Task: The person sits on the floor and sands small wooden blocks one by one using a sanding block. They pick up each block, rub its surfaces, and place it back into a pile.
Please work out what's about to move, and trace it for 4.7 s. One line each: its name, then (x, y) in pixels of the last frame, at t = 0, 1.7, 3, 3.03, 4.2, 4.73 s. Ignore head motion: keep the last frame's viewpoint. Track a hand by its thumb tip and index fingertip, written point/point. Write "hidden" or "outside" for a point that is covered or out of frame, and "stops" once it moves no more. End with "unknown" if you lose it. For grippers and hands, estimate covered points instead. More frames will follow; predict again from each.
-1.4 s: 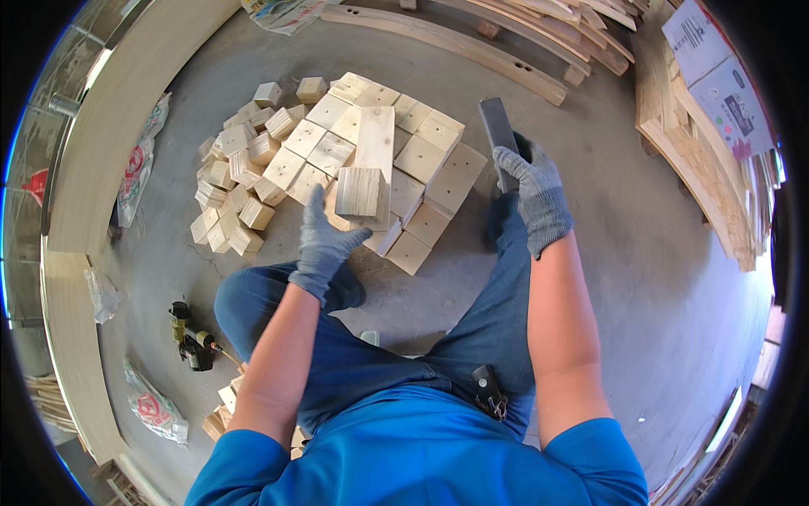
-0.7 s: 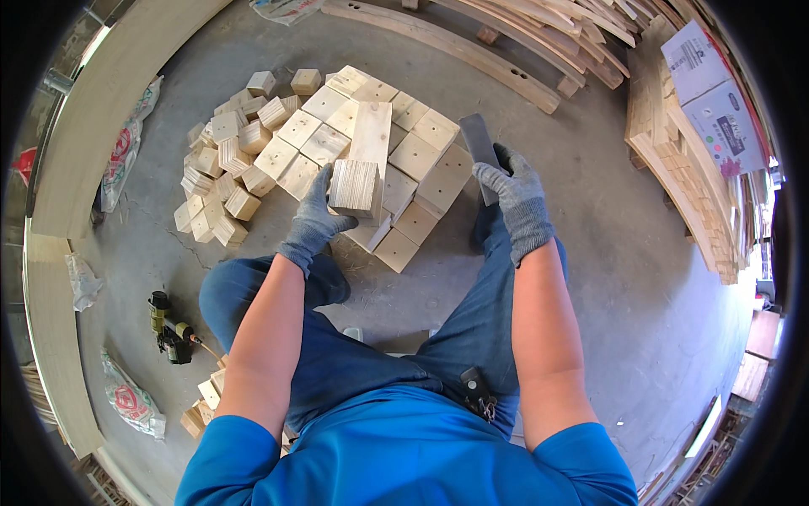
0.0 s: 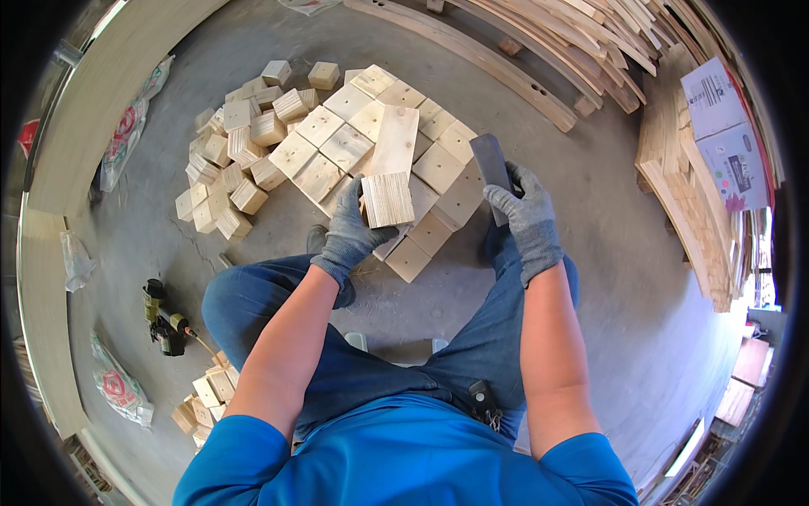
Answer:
dark gray sanding block: (493, 172) (382, 193) (412, 207) (414, 214) (420, 201) (417, 198)
right hand: (485, 189)/(505, 166) (386, 225)/(388, 186) (412, 242)/(412, 203) (415, 252)/(415, 213) (418, 233)/(421, 193) (414, 233)/(420, 195)

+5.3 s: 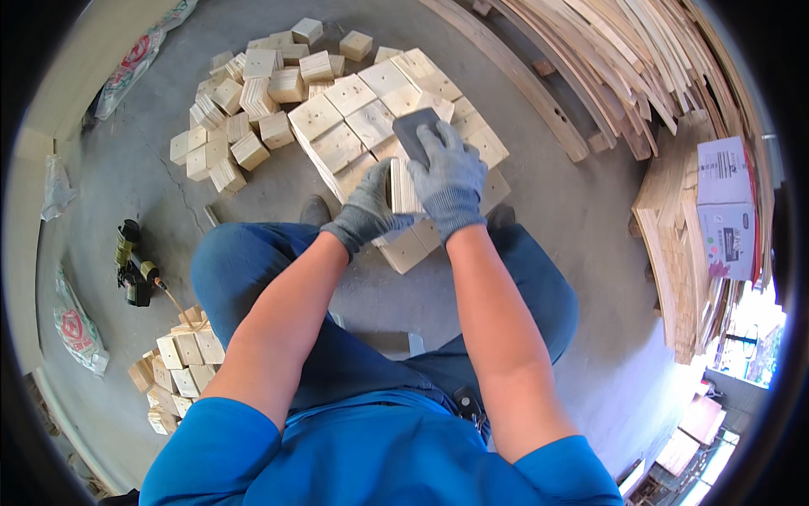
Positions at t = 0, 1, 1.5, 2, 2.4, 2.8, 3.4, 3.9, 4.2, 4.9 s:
small wooden cube block: (406, 187) (386, 196) (413, 178) (402, 192) (413, 183) (407, 190) (395, 195) (400, 198) (411, 181) (402, 185)
dark gray sanding block: (420, 138) (394, 140) (413, 212) (420, 165) (430, 215) (437, 142) (416, 188) (418, 182) (416, 221) (418, 191)
left hand: (420, 221)/(404, 166) (409, 213)/(399, 170) (418, 217)/(403, 167) (416, 222)/(398, 167) (419, 220)/(402, 166) (414, 224)/(398, 166) (415, 222)/(396, 166) (419, 218)/(405, 170) (404, 192)/(404, 167) (418, 220)/(402, 168)
right hand: (419, 169)/(428, 135) (392, 179)/(399, 143) (410, 249)/(416, 212) (417, 201)/(425, 163) (427, 253)/(434, 213) (430, 173)/(442, 140) (412, 224)/(420, 188) (412, 221)/(421, 181) (410, 261)/(416, 222) (410, 234)/(418, 192)

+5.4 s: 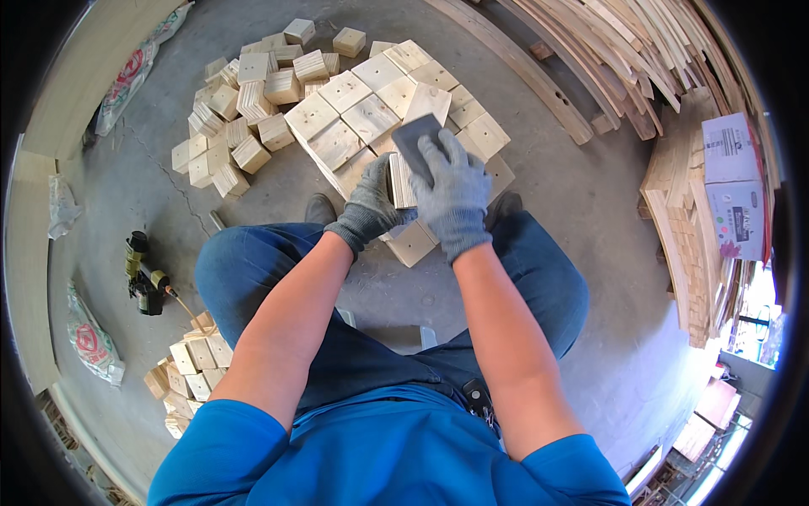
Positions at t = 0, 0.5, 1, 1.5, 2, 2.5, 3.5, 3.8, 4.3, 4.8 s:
small wooden cube block: (403, 182) (415, 177) (411, 182) (416, 181) (403, 170) (393, 191) (400, 187) (399, 186) (398, 181) (388, 162)
dark gray sanding block: (420, 144) (443, 203) (437, 138) (543, 182) (521, 183) (509, 180) (443, 185) (440, 182) (441, 185) (450, 172)
left hand: (418, 213)/(395, 159) (417, 213)/(399, 159) (420, 217)/(398, 158) (417, 213)/(397, 158) (417, 197)/(391, 153) (384, 168)/(383, 184) (385, 159)/(372, 182) (374, 154)/(373, 182) (363, 151)/(370, 180) (362, 156)/(347, 155)
right hand: (416, 181)/(423, 144) (433, 236)/(446, 198) (431, 170)/(444, 132) (526, 196)/(552, 178) (510, 197)/(537, 181) (501, 195)/(525, 178) (441, 200)/(453, 180) (443, 188)/(443, 176) (441, 184)/(441, 181) (450, 178)/(456, 173)

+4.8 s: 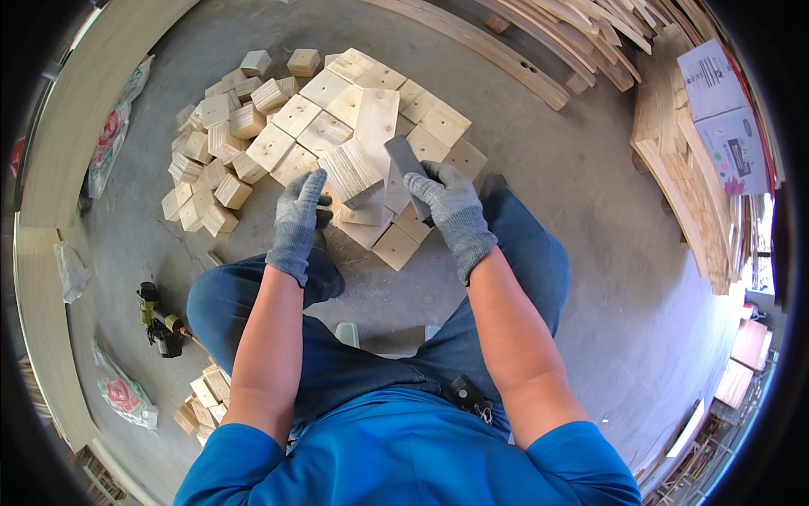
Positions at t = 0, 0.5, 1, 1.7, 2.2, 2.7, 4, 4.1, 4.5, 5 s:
small wooden cube block: (351, 173) (356, 170) (363, 177) (374, 170) (363, 183) (360, 163) (370, 180) stops
dark gray sanding block: (410, 171) (408, 174) (380, 182) (389, 209) (358, 145) (364, 184) (377, 147) (385, 178) stops
left hand: (322, 175)/(314, 175) (374, 204)/(327, 152) (380, 212)/(349, 159) stops
right hand: (408, 178)/(419, 170) (405, 198)/(424, 164) (388, 217)/(381, 179) (394, 245)/(388, 208) (363, 183)/(361, 145) (370, 218)/(365, 182) (378, 181)/(379, 146) (386, 213)/(387, 176) (386, 205)/(385, 167) (389, 212)/(389, 173)

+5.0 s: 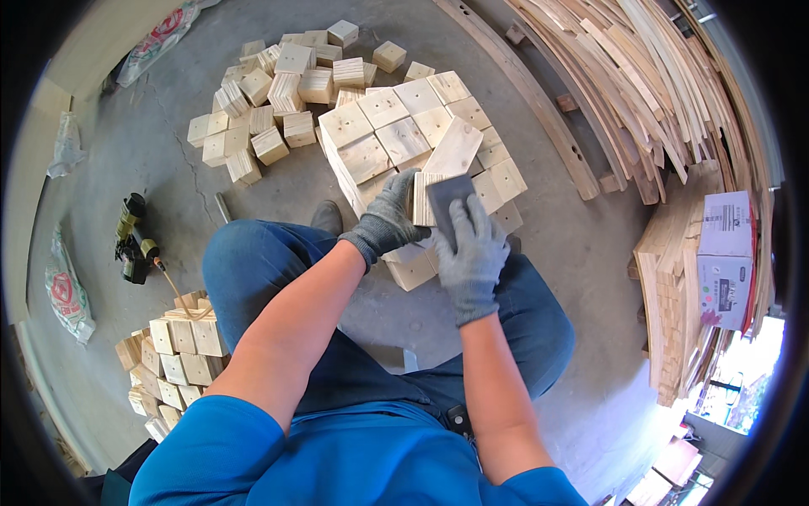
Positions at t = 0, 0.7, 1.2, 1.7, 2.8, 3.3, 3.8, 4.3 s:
small wooden cube block: (423, 200) (421, 201) (431, 181) (436, 200) (421, 206) (426, 200) (427, 202) (436, 197)
dark gray sanding block: (453, 206) (437, 157) (427, 212) (502, 174) (534, 227) (520, 217) (463, 172) (450, 232)
left hand: (429, 234)/(418, 173) (433, 232)/(417, 173) (434, 227)/(420, 176) (429, 234)/(417, 176) (426, 200)/(402, 203) (422, 236)/(399, 162) (420, 238)/(409, 170) (433, 237)/(418, 175)
right hand: (441, 239)/(457, 205) (429, 191)/(443, 157) (422, 249)/(433, 212) (497, 195)/(515, 172) (524, 245)/(547, 228) (510, 233)/(532, 216) (452, 199)/(472, 169) (436, 266)/(450, 232)

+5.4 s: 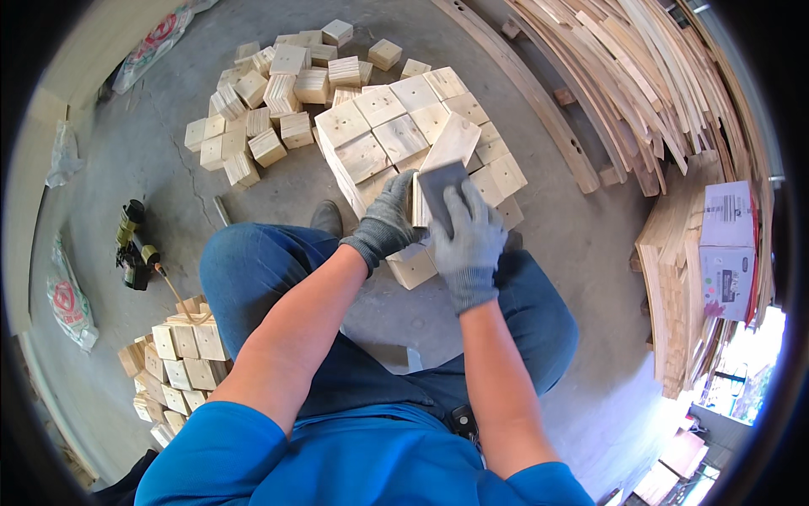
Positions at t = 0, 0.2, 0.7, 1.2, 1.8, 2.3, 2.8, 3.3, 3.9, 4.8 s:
small wooden cube block: (420, 201) (425, 198) (422, 199) (419, 199) (431, 184) (424, 199) stops
dark gray sanding block: (445, 192) (446, 149) (444, 241) (435, 149) (445, 214) (452, 183) (455, 207) (464, 186) (452, 163) (454, 186)
right hand: (436, 225)/(449, 191) (438, 177)/(451, 145) (430, 275)/(443, 242) (426, 180)/(441, 149) (435, 249)/(447, 213) (441, 214)/(457, 181) (445, 240)/(459, 205) (450, 216)/(467, 185) (443, 192)/(459, 160) (446, 218)/(458, 186)

